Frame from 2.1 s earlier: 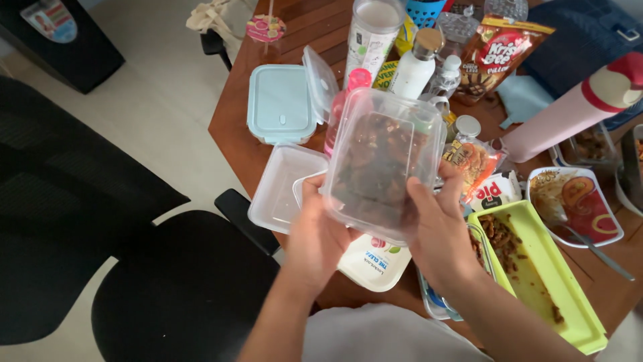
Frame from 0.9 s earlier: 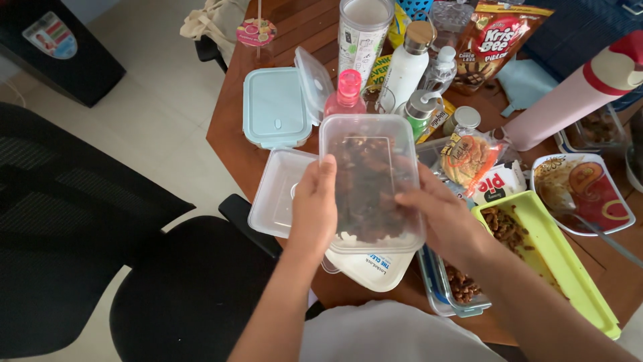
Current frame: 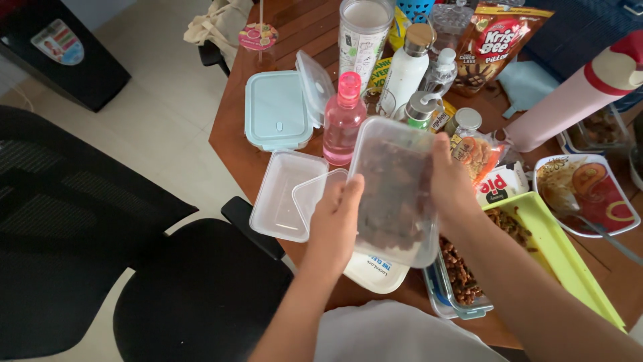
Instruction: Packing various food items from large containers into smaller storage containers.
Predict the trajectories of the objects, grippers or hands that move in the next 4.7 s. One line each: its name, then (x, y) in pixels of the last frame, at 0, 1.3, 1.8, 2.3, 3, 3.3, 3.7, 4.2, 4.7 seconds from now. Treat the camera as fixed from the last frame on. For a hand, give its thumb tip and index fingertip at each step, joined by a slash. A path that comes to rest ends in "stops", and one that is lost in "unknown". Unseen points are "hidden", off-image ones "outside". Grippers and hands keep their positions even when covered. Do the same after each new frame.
lidded clear plastic container of dark food: (394, 191) (353, 197) (357, 203) (378, 222) (363, 175) (370, 184) (380, 213) (395, 196) (377, 198)
left hand: (356, 180)/(361, 200) (289, 176)/(305, 199) (294, 178)/(304, 218) (327, 166)/(325, 201) (317, 152)/(337, 164) (322, 157)/(348, 173) (336, 175)/(361, 189) (345, 181)/(361, 212) (330, 174)/(352, 190)
right hand: (442, 138)/(414, 162) (412, 150)/(381, 167) (410, 152)/(379, 174) (379, 167)/(388, 205) (411, 150)/(380, 163) (412, 148)/(374, 161) (421, 140)/(399, 160) (446, 128)/(421, 145) (480, 145)/(437, 165)

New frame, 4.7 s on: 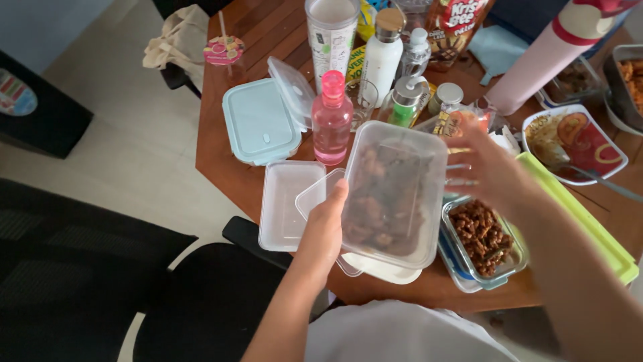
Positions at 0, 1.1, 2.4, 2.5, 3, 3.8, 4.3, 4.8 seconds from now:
lidded clear plastic container of dark food: (392, 195) (461, 202) outside outside outside outside (637, 188) (637, 188)
left hand: (342, 182)/(363, 191) (403, 196)/(417, 210) (626, 203)/(605, 201) (623, 206)/(602, 202) (594, 216)/(573, 207) (547, 226)/(532, 215) (440, 241)/(433, 227) (361, 237)/(360, 221)
right hand: (480, 119)/(439, 147) (535, 188)/(494, 192) outside outside (637, 191)/outside (613, 183)/(622, 159) outside (532, 175)/(536, 151)

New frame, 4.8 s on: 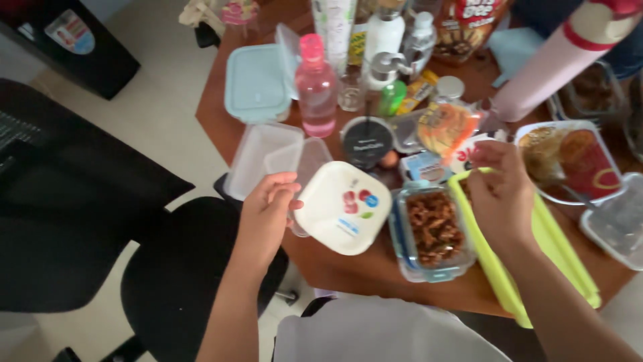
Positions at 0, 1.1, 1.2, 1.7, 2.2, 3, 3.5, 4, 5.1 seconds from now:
left hand: (288, 190)/(296, 178) (353, 172)/(361, 159) (352, 174)/(360, 156) (357, 142)/(367, 126) (309, 93)/(326, 82) (227, 61)/(248, 56) (272, 22)/(292, 16) (270, 6)/(289, 2) outside
right hand: (479, 169)/(486, 144) (391, 175)/(385, 150) (390, 177)/(386, 148) (379, 149)/(378, 124) (334, 105)/(339, 81) (314, 79)/(322, 54) (302, 55)/(313, 37) (266, 38)/(275, 17) outside

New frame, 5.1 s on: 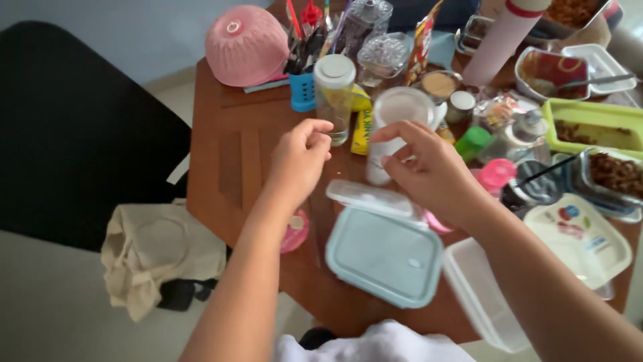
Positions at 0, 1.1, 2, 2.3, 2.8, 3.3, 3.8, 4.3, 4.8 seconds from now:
metal spoon: hidden hidden (243, 30) (302, 122) (370, 157) (592, 235) (557, 248) (545, 226) (579, 216)
empty clear plastic container: (484, 297) (484, 297) (484, 297) (484, 297) (484, 297) (484, 297) (455, 281) (486, 294) (481, 274)
clear rectangular plastic lid: (530, 262) (530, 262) (530, 262) (530, 262) (530, 262) (530, 262) (530, 262) (517, 269) (514, 260)
left hand: (326, 136)/(330, 129) (292, 76)/(288, 53) (202, 3)/(213, 0) (269, 89)/(276, 86) (336, 148)/(325, 118) (524, 292)/(506, 268) (475, 269)/(454, 252) (453, 254)/(450, 242) (532, 267)/(499, 240)
right hand: (386, 163)/(377, 143) (353, 141)/(348, 119) (341, 144)/(335, 122) (325, 135)/(333, 113) (387, 191)/(384, 188) (596, 260)/(611, 265) (563, 270)/(575, 284) (563, 245)/(569, 247) (595, 241)/(592, 237)

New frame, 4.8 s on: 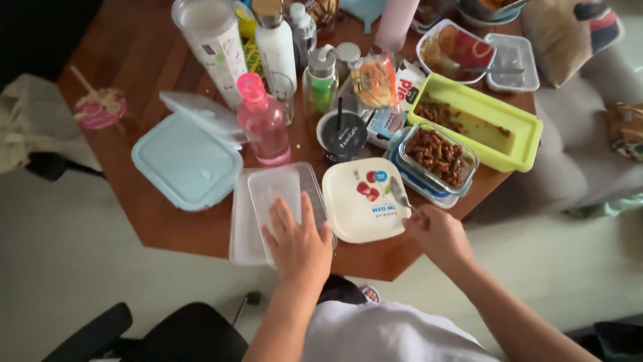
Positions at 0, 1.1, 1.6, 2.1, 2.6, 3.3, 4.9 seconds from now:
metal spoon: (404, 200) (404, 182) (500, 108) (571, 79) (590, 33) (556, 1) hidden
empty clear plastic container: (271, 216) (279, 238) stops
clear rectangular plastic lid: (287, 206) (285, 231) stops
white LocknLock lid with cherry print: (365, 199) (372, 216) (471, 163) (532, 144) (517, 104) (616, 57) hidden
left hand: (324, 226)/(300, 192) (367, 201)/(327, 194) (431, 166)/(417, 180) (477, 145)/(504, 123) (465, 110)/(514, 86) (562, 57)/(602, 42) (548, 69)/(503, 55)
right hand: (404, 224)/(412, 224) (394, 203)/(392, 202) (503, 139)/(484, 152) (568, 115)/(530, 134) (553, 73)/(517, 86) (599, 16)/(558, 46) unknown

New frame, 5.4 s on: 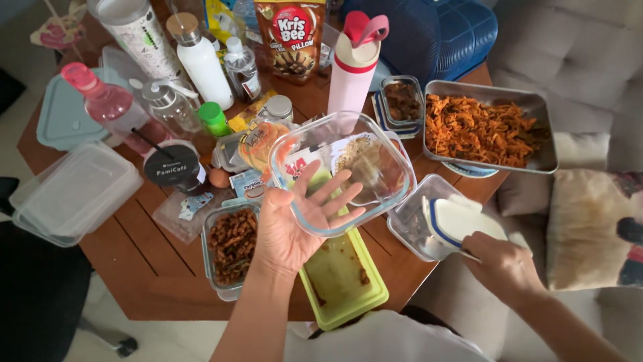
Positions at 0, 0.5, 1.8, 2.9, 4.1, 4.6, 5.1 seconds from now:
metal spoon: hidden (417, 244) (518, 136) (547, 139) hidden (185, 295) (212, 252)
white LocknLock lid with cherry print: (470, 227) (455, 206) hidden hidden hidden hidden hidden
square glass container: (342, 173) (381, 168) (408, 155) (417, 188) outside outside outside
metal tray of orange shredded food: (488, 128) (488, 128) (488, 128) (476, 133) hidden (108, 316) (150, 273)
left hand: (290, 193)/(318, 164) (322, 183)/(351, 154) (369, 180)/(373, 149) (380, 223)/(377, 187) outside outside outside
right hand: (467, 255)/(471, 244) (442, 251)/(440, 237) (521, 167)/(525, 166) (532, 159)/(532, 168) unknown

